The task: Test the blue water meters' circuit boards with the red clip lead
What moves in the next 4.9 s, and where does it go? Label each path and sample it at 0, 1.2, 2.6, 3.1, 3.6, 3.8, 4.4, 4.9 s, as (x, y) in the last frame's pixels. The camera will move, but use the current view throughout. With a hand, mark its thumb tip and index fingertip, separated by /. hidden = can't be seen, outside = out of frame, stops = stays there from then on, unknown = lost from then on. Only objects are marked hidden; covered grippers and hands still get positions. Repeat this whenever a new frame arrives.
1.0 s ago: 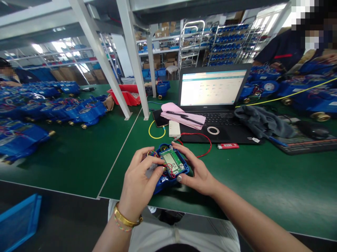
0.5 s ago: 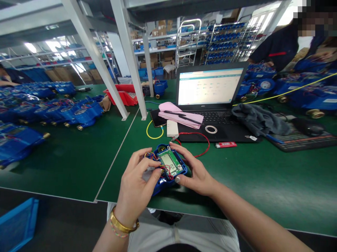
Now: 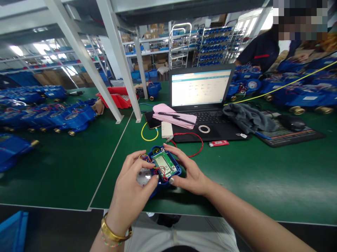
left hand: (152, 174)/(153, 169) (153, 174)/(155, 172) (151, 174)/(154, 168) (156, 177)/(159, 171) (147, 177)/(141, 157) (154, 180)/(151, 161) (150, 182)/(157, 188) (154, 186)/(155, 195)
right hand: (168, 182)/(164, 149) (170, 184)/(165, 153) (169, 183)/(164, 152) (169, 183)/(164, 151) (168, 183)/(165, 151) (169, 187)/(165, 151) (167, 195)/(166, 154) (164, 196)/(167, 154)

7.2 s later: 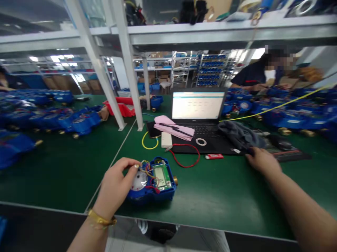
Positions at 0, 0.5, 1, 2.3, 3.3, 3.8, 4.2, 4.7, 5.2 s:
blue-handled cutting pliers: hidden hidden (221, 150) (155, 174) (213, 169) stops
red clip lead: (185, 155) (185, 155) (185, 155) (185, 155) (186, 155) (177, 152) (173, 153) stops
left hand: (135, 166)/(138, 167) (135, 169)/(138, 170) (136, 168)/(138, 168) (137, 172)/(141, 174) (153, 188)/(145, 165) (153, 184)/(151, 164) (149, 190)/(153, 166) (148, 188)/(154, 166) (148, 187)/(153, 166)

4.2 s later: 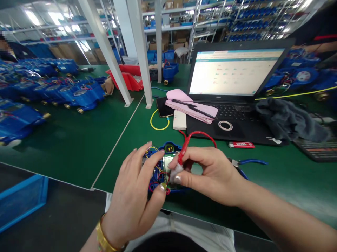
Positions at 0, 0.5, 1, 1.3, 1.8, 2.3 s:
right hand: (172, 177)/(174, 174) (171, 175)/(173, 176) (172, 173)/(172, 176) (172, 176)/(172, 179) (173, 179)/(173, 184) (171, 179)/(171, 185)

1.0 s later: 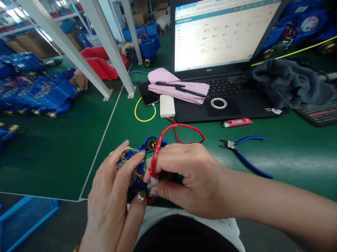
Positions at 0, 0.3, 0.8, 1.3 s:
red clip lead: (173, 133) (172, 134) (166, 135) (165, 134)
left hand: (136, 188)/(141, 157) (139, 188)/(141, 155) (149, 187)/(140, 157) (149, 188)/(139, 158)
right hand: (153, 182)/(152, 186) (152, 186)/(153, 189) (150, 194)/(153, 197) (148, 193)/(152, 198)

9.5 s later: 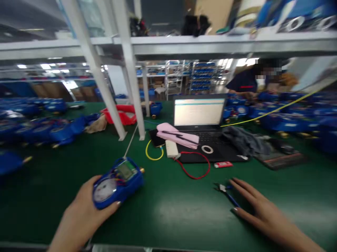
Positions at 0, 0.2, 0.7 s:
blue water meter with open circuit board: (119, 183) (150, 196) (159, 199)
blue-handled cutting pliers: (228, 193) (228, 193) (238, 218)
left hand: (116, 197)/(102, 178) (146, 220)/(132, 188) (142, 191)/(145, 191)
right hand: (233, 206)/(228, 182) (240, 213)/(233, 191) (248, 218)/(227, 214)

